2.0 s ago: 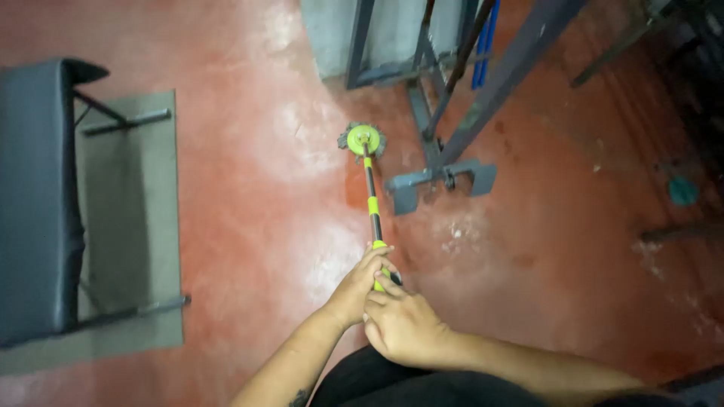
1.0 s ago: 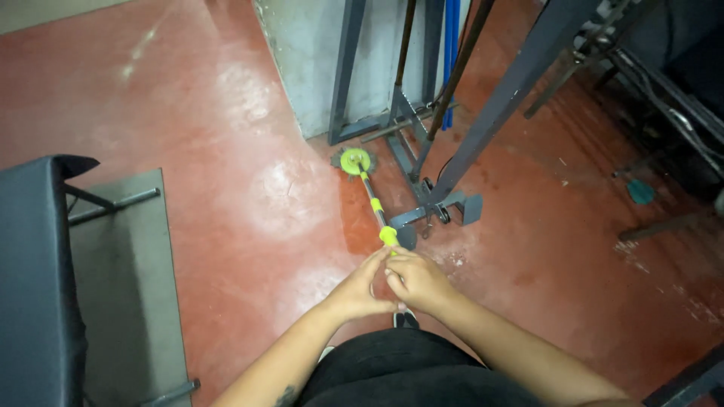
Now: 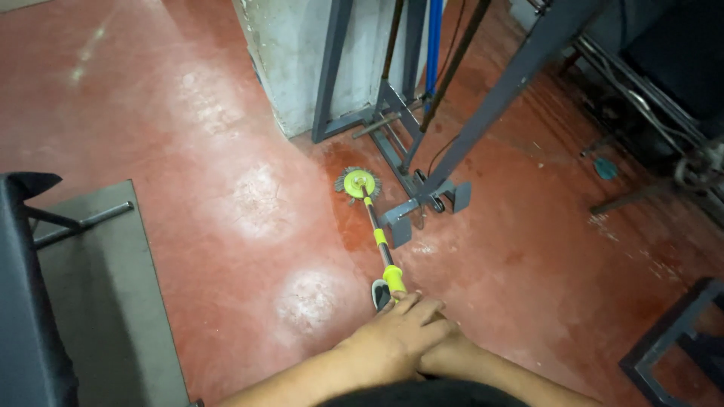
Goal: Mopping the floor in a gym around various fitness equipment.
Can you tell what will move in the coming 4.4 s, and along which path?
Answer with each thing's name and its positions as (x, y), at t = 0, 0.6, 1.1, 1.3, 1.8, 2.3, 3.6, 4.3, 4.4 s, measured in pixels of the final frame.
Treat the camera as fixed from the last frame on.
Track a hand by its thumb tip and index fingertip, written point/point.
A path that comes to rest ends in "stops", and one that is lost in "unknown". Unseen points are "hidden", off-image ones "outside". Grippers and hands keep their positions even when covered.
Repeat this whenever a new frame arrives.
spin mop with lime-green head and handle: (379, 235) (373, 168) (368, 153) (373, 175) (400, 258) (396, 252) (330, 277) (308, 285) (312, 277)
left hand: (418, 377)/(455, 328) (410, 272)/(438, 226) (392, 245)/(408, 202) (399, 279)/(419, 230) (413, 394)/(452, 339) (418, 392)/(451, 344) (341, 388)/(346, 346) (344, 379)/(348, 351) (348, 369)/(354, 344)
right hand: (392, 346)/(384, 314) (383, 266)/(377, 242) (371, 237)/(365, 222) (386, 279)/(364, 256) (394, 361)/(387, 328) (398, 368)/(391, 336) (335, 376)/(325, 371) (346, 381)/(327, 368) (348, 375)/(329, 363)

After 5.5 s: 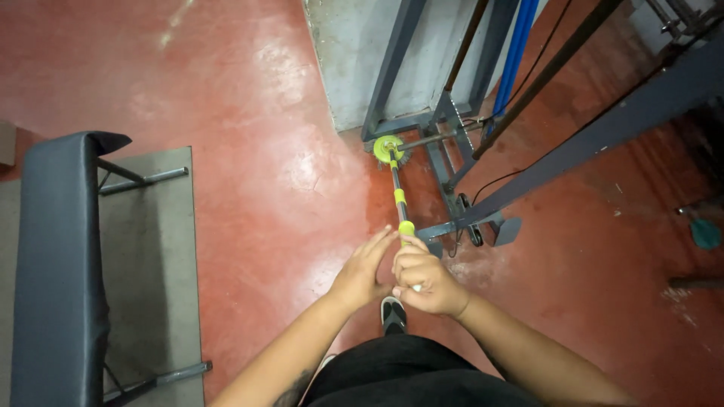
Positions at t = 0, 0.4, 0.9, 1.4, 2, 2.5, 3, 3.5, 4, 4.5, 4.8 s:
spin mop with lime-green head and handle: (399, 196) (394, 226) (363, 330) (356, 347) (357, 283) (337, 215) (337, 201) (341, 289) (307, 330) (286, 320) (291, 293)
left hand: (391, 290)/(395, 234) (412, 308)/(411, 291) outside/(399, 390) outside (401, 371)/(402, 359) (378, 282)/(383, 270) (368, 254)/(368, 251) (382, 356)/(379, 336) (357, 390)/(363, 370) (334, 388)/(340, 365) (337, 367)/(344, 343)
right hand: (395, 291)/(412, 291) (393, 348)/(406, 344) outside outside (393, 406)/(360, 358) (360, 303)/(331, 269) (356, 282)/(332, 248) (374, 395)/(346, 349) outside/(311, 398) outside/(273, 390) (307, 404)/(284, 356)

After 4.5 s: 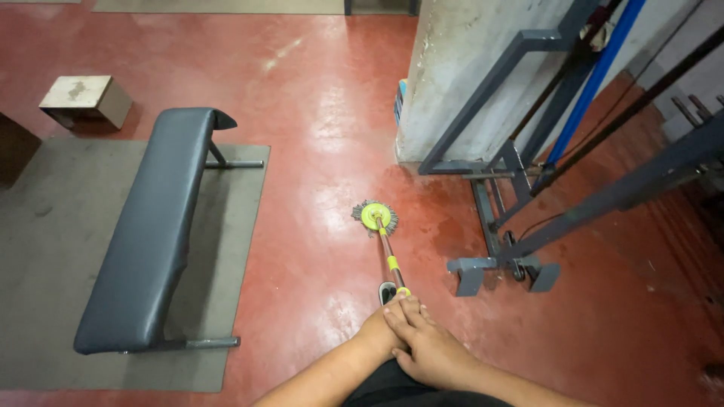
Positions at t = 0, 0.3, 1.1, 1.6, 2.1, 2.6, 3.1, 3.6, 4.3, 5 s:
spin mop with lime-green head and handle: (393, 262) (396, 244) (387, 163) (380, 143) (390, 197) (385, 278) (381, 276) (381, 246) (368, 173) (364, 174)
left hand: (422, 333)/(427, 317) (426, 315)/(430, 299) (415, 222)/(417, 211) (402, 192)/(403, 185) (416, 251)/(417, 239) (421, 341)/(423, 332) (415, 330)/(411, 320) (409, 305)/(410, 286) (398, 223)/(400, 213) (390, 229)/(388, 214)
right hand: (397, 353)/(386, 309) (410, 330)/(392, 288) (402, 224)/(390, 195) (390, 190)/(379, 165) (408, 255)/(395, 226) (410, 355)/(392, 319) (399, 367)/(377, 324) (400, 314)/(382, 300) (393, 235)/(375, 210) (389, 233)/(373, 204)

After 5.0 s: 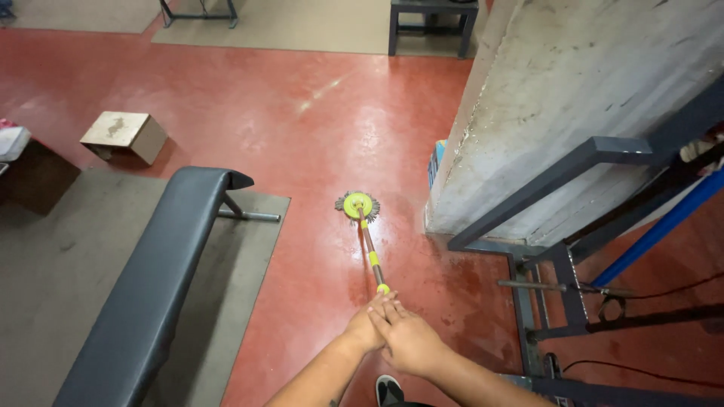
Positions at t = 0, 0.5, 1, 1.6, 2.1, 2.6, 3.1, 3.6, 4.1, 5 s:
spin mop with lime-green head and handle: (373, 259) (375, 332) outside outside (364, 286) (356, 250) (365, 310) outside outside (330, 391)
left hand: (398, 325)/(399, 303) (402, 404)/(406, 375) outside outside (397, 390)/(400, 371) (388, 304)/(388, 284) (390, 380)/(387, 349) outside outside outside
right hand: (388, 347)/(373, 307) outside outside outside (401, 358)/(389, 336) (361, 307)/(373, 276) outside/(376, 350) outside outside outside

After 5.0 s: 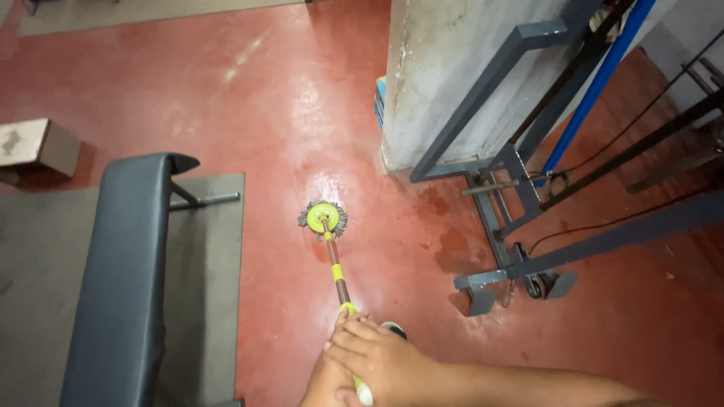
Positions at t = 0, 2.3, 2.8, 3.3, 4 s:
spin mop with lime-green head and handle: (337, 272) hidden hidden (287, 282) (261, 313)

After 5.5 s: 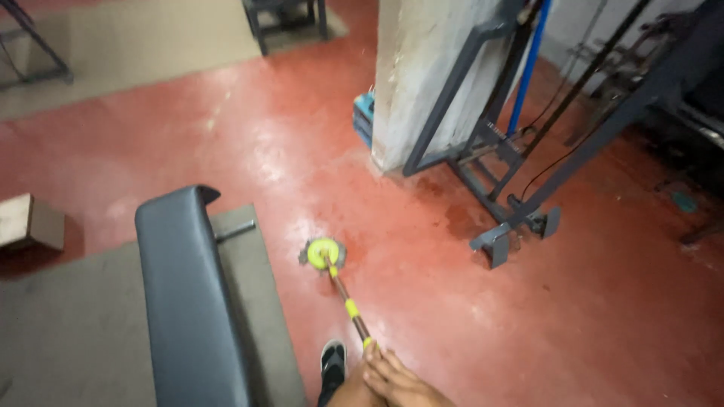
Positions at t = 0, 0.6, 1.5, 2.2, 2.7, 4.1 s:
spin mop with lime-green head and handle: (352, 308) (301, 207) (359, 256) (425, 393) (428, 337) (418, 339)
left hand: (395, 386)/(400, 368) (337, 268)/(339, 250) (391, 325)/(385, 286) outside outside/(452, 406) outside/(440, 401)
right hand: (386, 397)/(370, 378) (321, 267)/(301, 235) (385, 340)/(380, 319) outside outside outside

